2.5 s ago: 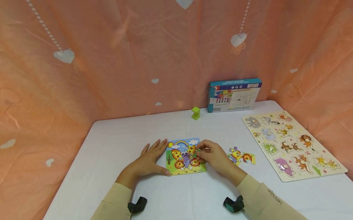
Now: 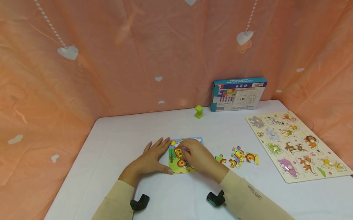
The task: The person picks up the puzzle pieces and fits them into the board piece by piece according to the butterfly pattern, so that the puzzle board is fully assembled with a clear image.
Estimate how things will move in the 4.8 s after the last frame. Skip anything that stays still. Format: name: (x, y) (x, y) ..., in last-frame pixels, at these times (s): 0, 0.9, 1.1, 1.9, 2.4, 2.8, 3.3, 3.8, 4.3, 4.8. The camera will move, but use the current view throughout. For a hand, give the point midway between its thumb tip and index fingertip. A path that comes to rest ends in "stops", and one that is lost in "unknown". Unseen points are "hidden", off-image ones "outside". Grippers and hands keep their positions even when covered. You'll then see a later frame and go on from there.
right hand: (178, 150) (175, 167) (175, 167) (187, 167) (178, 170) (175, 171) (174, 170) (172, 171) (181, 152) (202, 138)

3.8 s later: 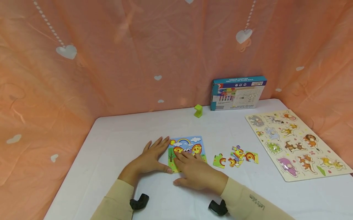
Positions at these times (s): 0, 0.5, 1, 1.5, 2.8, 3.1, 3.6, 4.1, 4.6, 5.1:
butterfly right upper wing puzzle piece: (238, 152) (238, 152) (238, 152) (238, 152) (238, 152) (238, 150) (237, 148) (227, 146) (212, 149) (201, 150)
right hand: (172, 170) (180, 151) (201, 137) (225, 131) (230, 149) (232, 152) (229, 151) (227, 146) (214, 148) (203, 149)

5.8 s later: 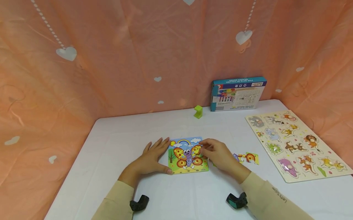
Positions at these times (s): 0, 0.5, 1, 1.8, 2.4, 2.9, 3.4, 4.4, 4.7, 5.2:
green puzzle piece with wing edge: (219, 163) (219, 163) (219, 163) (219, 163) (220, 163) (218, 161) (215, 161) (183, 164) (177, 164) (176, 164)
right hand: (197, 147) (198, 145) (214, 137) (221, 141) (215, 163) (214, 160) (211, 157) (183, 163) (177, 162) (176, 162)

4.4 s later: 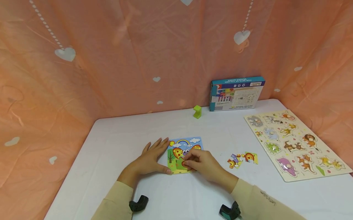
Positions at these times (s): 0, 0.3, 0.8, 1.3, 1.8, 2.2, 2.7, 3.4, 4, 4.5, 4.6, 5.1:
green puzzle piece with wing edge: (181, 164) (176, 164) stops
right hand: (182, 163) (177, 162) (175, 162) (175, 161) (174, 169) (175, 161) (196, 149) (234, 135) (235, 140) (230, 159) (230, 160) (226, 156)

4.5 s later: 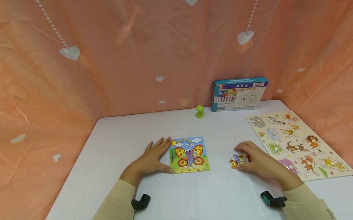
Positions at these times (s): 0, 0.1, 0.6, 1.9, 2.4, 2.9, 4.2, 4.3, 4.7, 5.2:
purple butterfly body puzzle piece: (237, 161) (237, 161) (232, 160) (199, 162) (191, 162) stops
right hand: (232, 159) (232, 160) (228, 156) (203, 161) (192, 162) (191, 161) (209, 150) (216, 147) (242, 136) (254, 135)

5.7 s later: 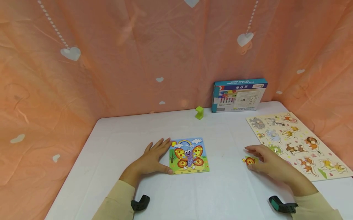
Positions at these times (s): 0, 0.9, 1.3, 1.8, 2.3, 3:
butterfly right lower wing puzzle piece: (250, 161) (238, 159) (225, 161) (209, 162) (200, 162) hidden
right hand: (244, 157) (235, 156) (223, 158) (209, 160) (200, 158) unknown

